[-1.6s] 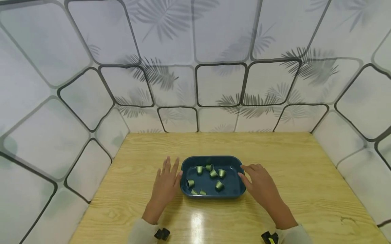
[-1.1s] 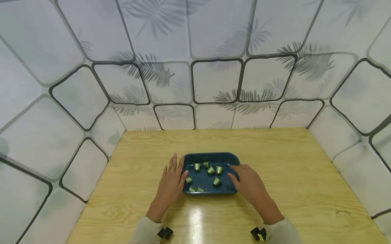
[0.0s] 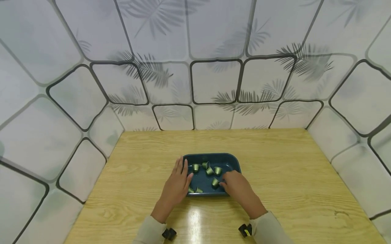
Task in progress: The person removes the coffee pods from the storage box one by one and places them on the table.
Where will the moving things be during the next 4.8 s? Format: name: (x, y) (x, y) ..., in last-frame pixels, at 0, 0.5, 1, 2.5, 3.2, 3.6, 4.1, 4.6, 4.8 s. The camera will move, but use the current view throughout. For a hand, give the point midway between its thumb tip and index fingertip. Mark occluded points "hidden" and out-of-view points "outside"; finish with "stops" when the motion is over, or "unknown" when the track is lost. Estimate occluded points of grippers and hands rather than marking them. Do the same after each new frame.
green coffee pod: (215, 183) (215, 183) (214, 181) (214, 182) (215, 180) (217, 179) (219, 178) (223, 175) (225, 173)
right hand: (221, 186) (221, 186) (217, 186) (214, 183) (214, 181) (216, 180) (218, 178) (222, 175) (224, 173)

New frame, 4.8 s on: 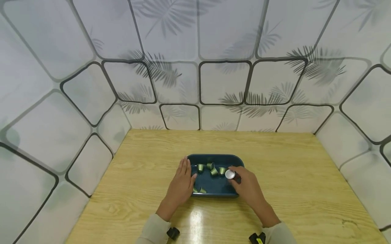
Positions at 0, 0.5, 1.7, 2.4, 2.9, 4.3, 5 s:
green coffee pod: (230, 174) (238, 171) (251, 165) stops
right hand: (229, 175) (236, 171) (250, 165) (251, 165) (248, 166) (253, 167) (255, 172)

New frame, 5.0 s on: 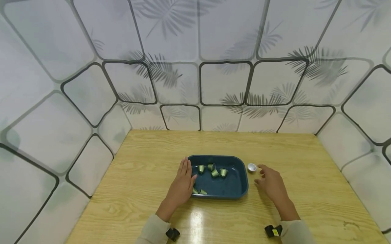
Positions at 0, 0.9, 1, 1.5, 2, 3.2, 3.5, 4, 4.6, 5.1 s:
right hand: (256, 173) (251, 168) (250, 167) (240, 165) (230, 168) (222, 173) stops

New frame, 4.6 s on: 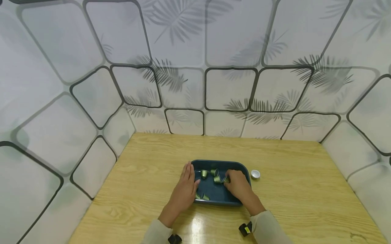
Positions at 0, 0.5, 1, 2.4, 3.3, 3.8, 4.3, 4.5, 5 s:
green coffee pod: (226, 180) (227, 179) (228, 178) (237, 179) (251, 180) (261, 180) (266, 179) (268, 179) (269, 177)
right hand: (224, 180) (225, 180) (226, 178) (236, 179) (250, 180) (260, 180) (265, 179) stops

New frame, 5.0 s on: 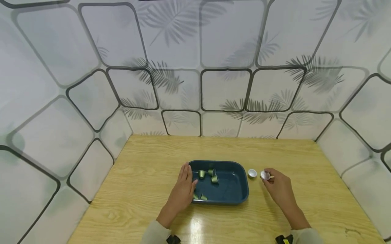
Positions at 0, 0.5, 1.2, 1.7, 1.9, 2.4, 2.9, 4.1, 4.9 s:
right hand: (263, 175) (263, 175) (262, 175) (261, 174) (261, 175) (266, 177) (264, 179) (235, 185) (222, 187)

